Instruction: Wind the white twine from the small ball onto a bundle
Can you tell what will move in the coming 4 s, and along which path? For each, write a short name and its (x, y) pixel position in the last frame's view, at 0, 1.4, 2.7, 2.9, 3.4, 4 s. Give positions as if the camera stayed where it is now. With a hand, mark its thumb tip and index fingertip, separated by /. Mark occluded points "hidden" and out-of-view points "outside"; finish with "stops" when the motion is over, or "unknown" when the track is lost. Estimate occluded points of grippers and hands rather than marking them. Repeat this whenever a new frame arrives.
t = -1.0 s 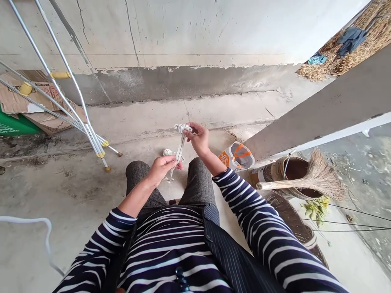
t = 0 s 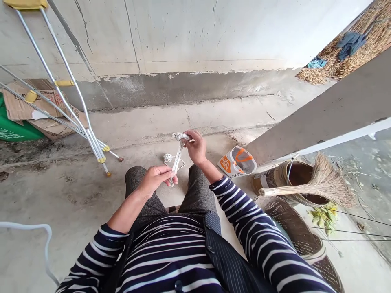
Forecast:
white twine bundle: (181, 137) (174, 165) (227, 113) (296, 75) (178, 143) (185, 142)
left hand: (177, 173)/(177, 181) (173, 167)/(177, 162) (169, 169)/(169, 171) (162, 161)/(161, 163) (177, 145)/(178, 147) (174, 150)/(176, 156)
right hand: (182, 139)/(182, 136) (176, 168)/(177, 161) (223, 127)/(226, 112) (259, 106)/(276, 90) (179, 147)/(181, 142) (185, 145)/(186, 139)

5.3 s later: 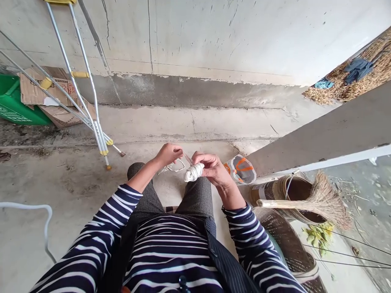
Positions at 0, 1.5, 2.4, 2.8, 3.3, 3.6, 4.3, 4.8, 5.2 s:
white twine bundle: (194, 172) (199, 158) (191, 157) (191, 149) (183, 162) (178, 169) (174, 178) (177, 181) (175, 182)
right hand: (198, 176)/(194, 168) (201, 162)/(200, 153) (195, 160)/(195, 154) (193, 152)/(196, 148) (188, 164)/(184, 162) (186, 171)/(183, 168) (176, 183)/(175, 169) (181, 185)/(180, 175) (181, 183)/(178, 173)

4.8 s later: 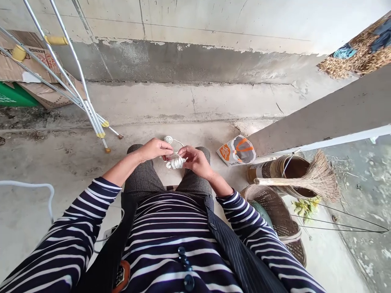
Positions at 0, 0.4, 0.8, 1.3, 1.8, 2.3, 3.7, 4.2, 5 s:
white twine bundle: (176, 163) (173, 164) (181, 154) (190, 141) (191, 132) (190, 130) (171, 158) (169, 160) (175, 147)
left hand: (175, 154)/(174, 157) (169, 146)/(168, 147) (173, 160)/(171, 160) (172, 158)/(171, 158) (175, 170)/(175, 167) (178, 174)/(176, 175) (172, 133)/(174, 133) (171, 134)/(173, 135) (176, 153)/(179, 154)
right hand: (180, 166)/(179, 156) (180, 164)/(176, 154) (188, 154)/(182, 151) (196, 142)/(190, 141) (198, 133)/(193, 132) (195, 132)/(192, 131) (178, 161)/(175, 157) (171, 163)/(170, 156) (176, 149)/(182, 146)

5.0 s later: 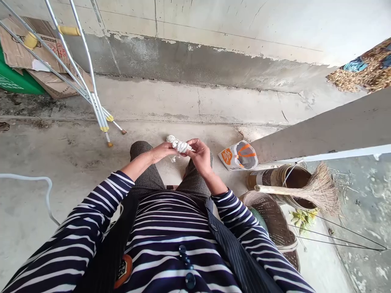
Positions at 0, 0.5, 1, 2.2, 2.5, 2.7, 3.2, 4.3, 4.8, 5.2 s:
white twine bundle: (181, 146) (191, 133) (238, 101) (194, 127) (198, 126) (192, 133) (197, 139) (185, 156) (177, 171) (188, 159)
left hand: (182, 153)/(183, 154) (184, 145)/(184, 152) (170, 145)/(172, 146) (179, 154)/(177, 158) (176, 147)/(178, 143) (188, 140)/(191, 137) (184, 163)/(183, 167) (172, 152)/(173, 158) (176, 162)/(174, 164) (177, 157)/(178, 160)
right hand: (183, 149)/(188, 146) (192, 136)/(198, 132) (234, 111)/(236, 102) (194, 132)/(196, 127) (197, 133)/(199, 128) (194, 137)/(196, 132) (197, 144)/(199, 140) (189, 158)/(181, 155) (180, 173)/(175, 164) (189, 163)/(187, 154)

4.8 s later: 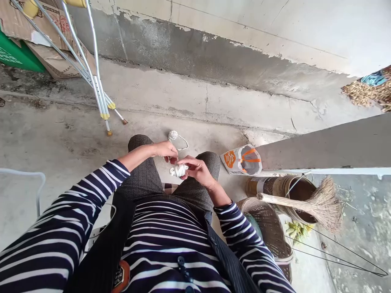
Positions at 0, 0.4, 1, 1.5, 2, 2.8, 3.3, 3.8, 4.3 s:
white twine bundle: (178, 170) (193, 158) (206, 151) (209, 137) (200, 138) (294, 113) (261, 120) (208, 135) (198, 150)
left hand: (178, 160)/(176, 161) (180, 155)/(180, 157) (185, 148)/(186, 152) (185, 158)/(181, 165) (187, 161)/(184, 169) (159, 118)/(160, 121) (174, 25)/(191, 26) (203, 142)/(205, 133) (192, 141)/(191, 144)
right hand: (182, 173)/(178, 162) (194, 163)/(192, 153) (208, 158)/(209, 145) (209, 142)/(215, 135) (207, 145)/(202, 137) (284, 123)/(312, 115) (258, 128)/(274, 121) (209, 140)/(213, 132) (200, 154)/(202, 143)

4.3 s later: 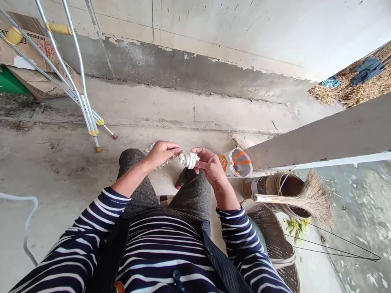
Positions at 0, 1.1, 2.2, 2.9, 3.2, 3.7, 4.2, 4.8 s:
white twine bundle: (189, 160) (198, 147) (189, 135) (191, 132) (189, 135) (192, 132) (176, 155) (172, 167)
left hand: (182, 151)/(182, 153) (186, 167)/(185, 168) (182, 151)/(185, 154) (182, 165)/(181, 167) (181, 166)/(177, 170) (180, 169)/(181, 170) (171, 151)/(172, 158) (170, 146)/(172, 145)
right hand: (191, 164)/(191, 152) (206, 152)/(199, 147) (192, 141)/(192, 133) (193, 136)/(197, 131) (191, 138)/(194, 134) (199, 139)/(196, 132) (183, 158)/(175, 154) (177, 169)/(171, 165)

